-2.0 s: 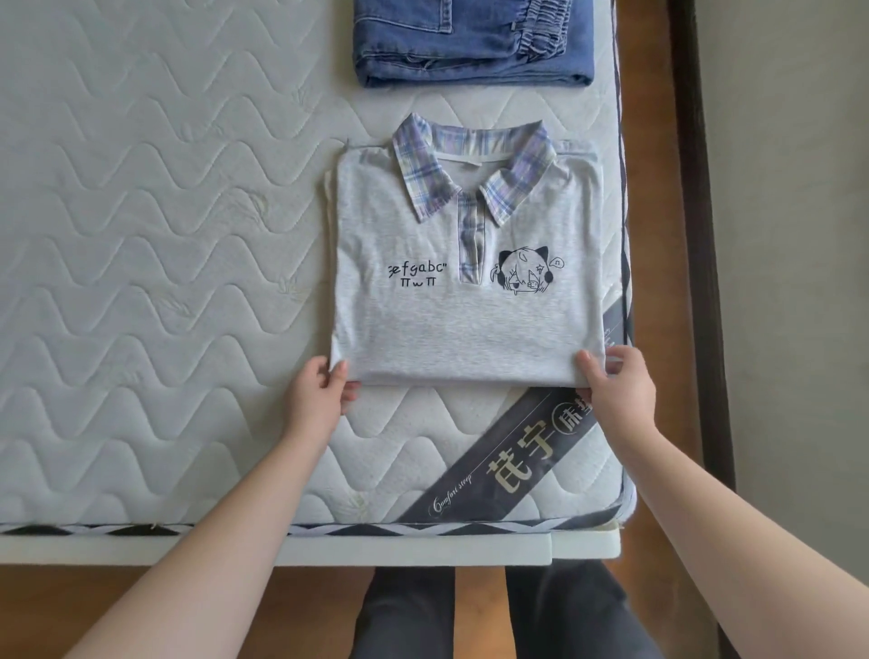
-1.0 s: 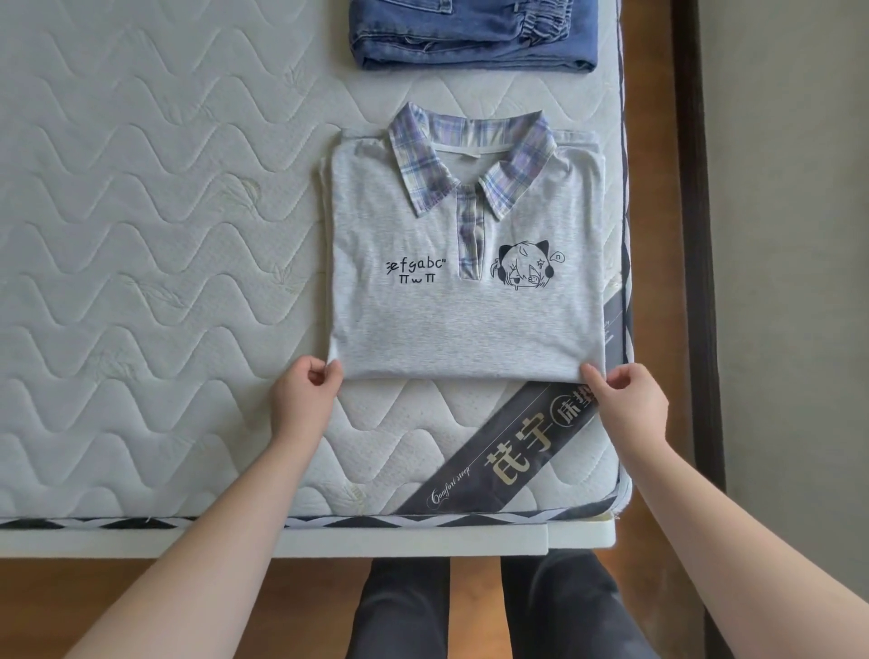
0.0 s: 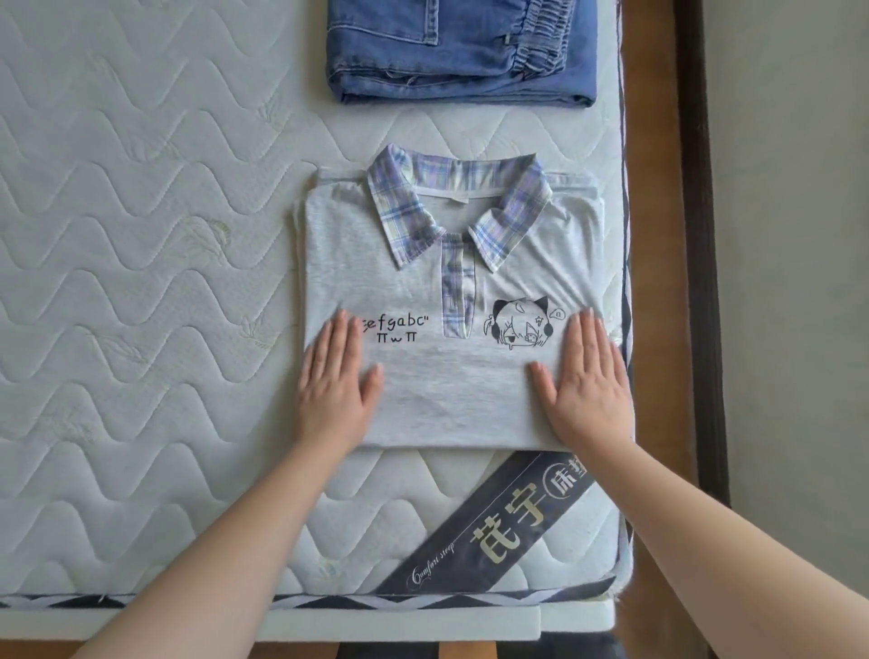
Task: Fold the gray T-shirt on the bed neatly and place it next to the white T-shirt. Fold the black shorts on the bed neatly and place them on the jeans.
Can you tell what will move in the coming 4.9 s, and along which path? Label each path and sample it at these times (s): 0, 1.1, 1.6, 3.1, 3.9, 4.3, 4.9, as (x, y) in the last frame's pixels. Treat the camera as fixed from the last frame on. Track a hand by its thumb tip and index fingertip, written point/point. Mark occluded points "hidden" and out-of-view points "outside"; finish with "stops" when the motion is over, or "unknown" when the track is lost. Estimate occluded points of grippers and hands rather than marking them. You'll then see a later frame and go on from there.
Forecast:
left hand: (375, 368)/(351, 326) (388, 232)/(372, 177) (338, 278)/(307, 235) unknown
right hand: (538, 359)/(581, 316) (496, 218)/(552, 177) (586, 271)/(631, 235) unknown

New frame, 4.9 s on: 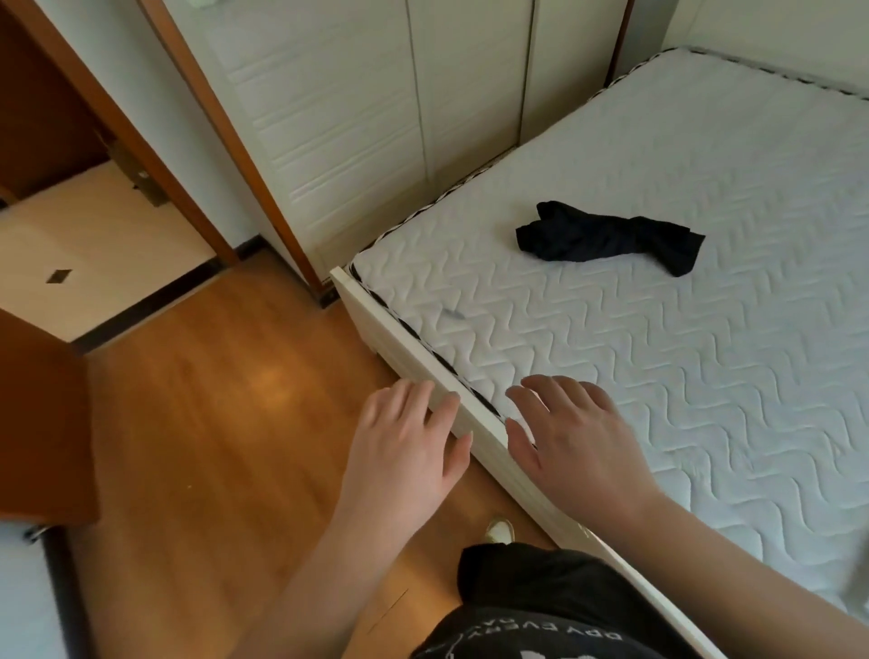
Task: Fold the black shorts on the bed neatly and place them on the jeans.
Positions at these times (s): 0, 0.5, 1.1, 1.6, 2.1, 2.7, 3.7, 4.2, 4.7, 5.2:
black shorts: (608, 236) (608, 236) (608, 236) (608, 236) (608, 236) (599, 235) (574, 278) (568, 276) (542, 276) (533, 265)
left hand: (461, 436)/(442, 402) (489, 268)/(483, 244) (464, 169)/(472, 160) (492, 194)/(510, 169) (511, 232)/(526, 201) (529, 248)/(535, 240) (515, 293)/(530, 275) (500, 277)/(506, 272) (470, 277)/(479, 269) (466, 260)/(478, 258)
right hand: (516, 417)/(521, 401) (555, 271)/(560, 259) (521, 195)/(541, 188) (515, 203)/(538, 182) (524, 229)/(543, 209) (529, 258)/(548, 234) (531, 340)/(558, 327) (553, 330)/(566, 340) (532, 346)/(548, 349) (549, 348)/(561, 334)

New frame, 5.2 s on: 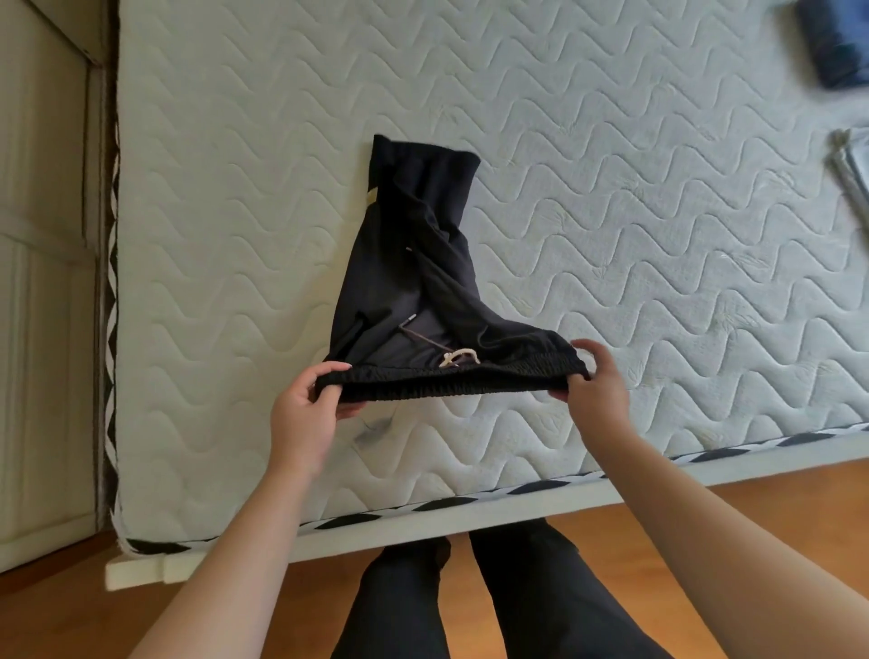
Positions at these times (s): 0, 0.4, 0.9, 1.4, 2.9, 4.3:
black shorts: (413, 279) (430, 248) (452, 134) outside (751, 59) (431, 101)
left hand: (333, 386)/(349, 367) (319, 294)/(311, 249) unknown
right hand: (582, 384)/(567, 348) (598, 337)/(589, 289) unknown

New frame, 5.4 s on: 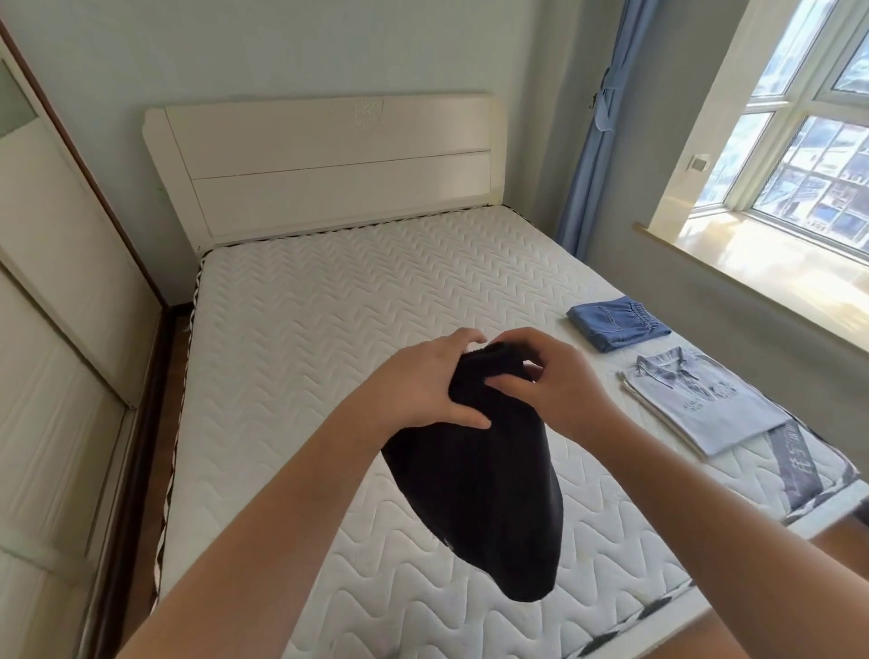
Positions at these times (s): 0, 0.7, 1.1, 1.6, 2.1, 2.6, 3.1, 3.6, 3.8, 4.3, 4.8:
black shorts: (486, 469) (585, 408) (581, 420) (583, 408) (580, 417) (625, 445) (611, 526) (537, 569) (497, 576) (429, 575) (423, 587)
left hand: (489, 419)/(485, 339) (573, 354)/(565, 348) (621, 352)/(618, 341) (623, 348)/(615, 334) (570, 369)/(566, 354) (546, 468)/(532, 455) (521, 581)/(512, 552) (451, 640)/(438, 618) (409, 632)/(395, 625) (318, 641)/(303, 627) (316, 598)/(295, 619)
right hand: (490, 379)/(489, 348) (603, 434)/(588, 449) (642, 434)/(599, 470) (625, 426)/(598, 440) (642, 410)/(617, 411) (697, 419)/(691, 400) (683, 478)/(668, 459) (588, 489)/(583, 485) (533, 483)/(531, 484) (437, 474)/(435, 481) (409, 519)/(406, 498)

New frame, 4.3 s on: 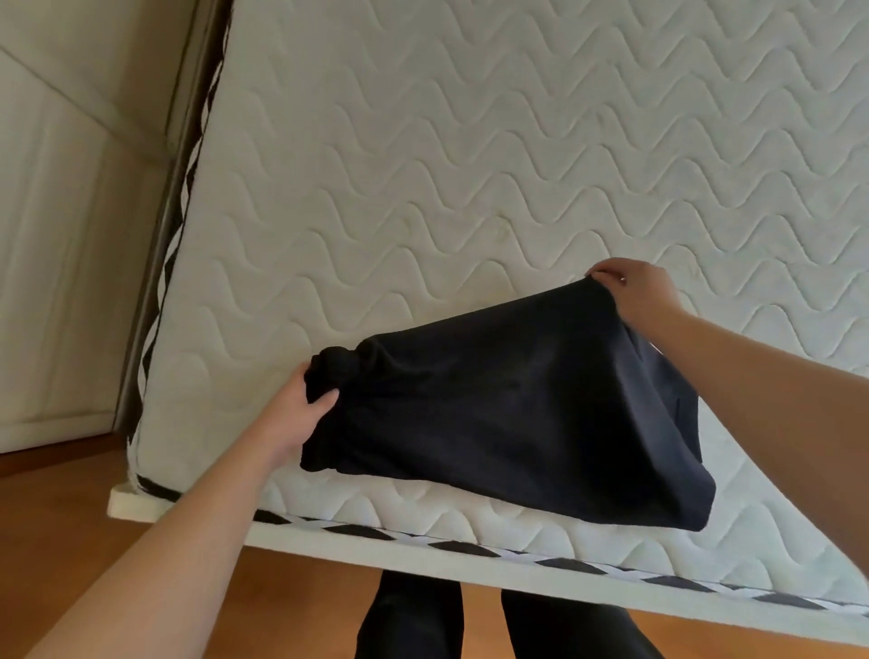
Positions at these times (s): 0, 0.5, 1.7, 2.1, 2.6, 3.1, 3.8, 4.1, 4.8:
black shorts: (509, 401) (494, 402) (524, 404) (527, 398) (529, 393) (530, 392) (530, 393) (530, 393) (539, 395)
left hand: (339, 389)/(330, 359) (353, 338)/(327, 339) (581, 290)/(574, 274) (576, 298)/(567, 281) (573, 277)/(571, 275) (583, 297)/(578, 291) (588, 268)/(578, 271) (609, 327)/(603, 314) (598, 335)/(625, 330)
right hand: (601, 272)/(588, 279) (516, 307)/(525, 275) (673, 356)/(686, 367) (698, 366)/(701, 351) (673, 332)/(684, 327) (682, 343)/(674, 330) (707, 334)/(701, 334) (659, 377)/(675, 404) (683, 378)/(667, 370)

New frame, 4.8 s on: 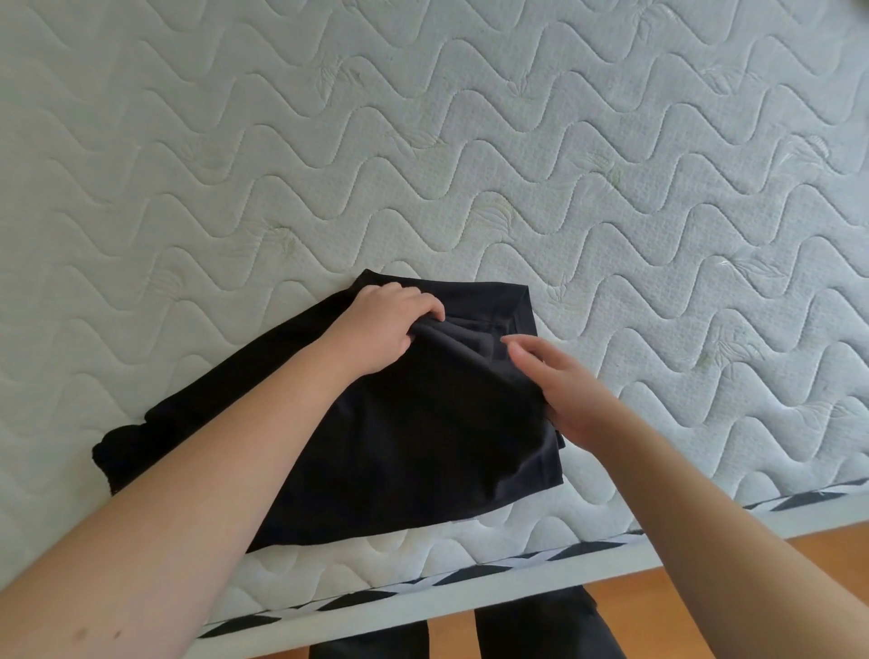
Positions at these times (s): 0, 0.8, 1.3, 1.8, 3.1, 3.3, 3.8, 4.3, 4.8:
black shorts: (364, 421) (365, 419) (362, 418) (361, 414) (347, 420) (347, 420) (352, 422) (350, 435) (349, 448)
left hand: (413, 328)/(441, 313) (426, 269)/(425, 274) (371, 284)/(365, 275) (373, 289)/(367, 265) (391, 378)/(396, 348) (428, 438)/(418, 396) (455, 515)/(445, 481) (407, 491)/(427, 467) (462, 508)/(459, 451)
right hand: (507, 349)/(494, 343) (514, 310)/(508, 292) (517, 289)/(515, 273) (480, 296)/(486, 270) (472, 386)/(462, 348) (464, 420)/(456, 376) (533, 442)/(550, 440) (551, 448)/(569, 464) (560, 453)/(557, 437)

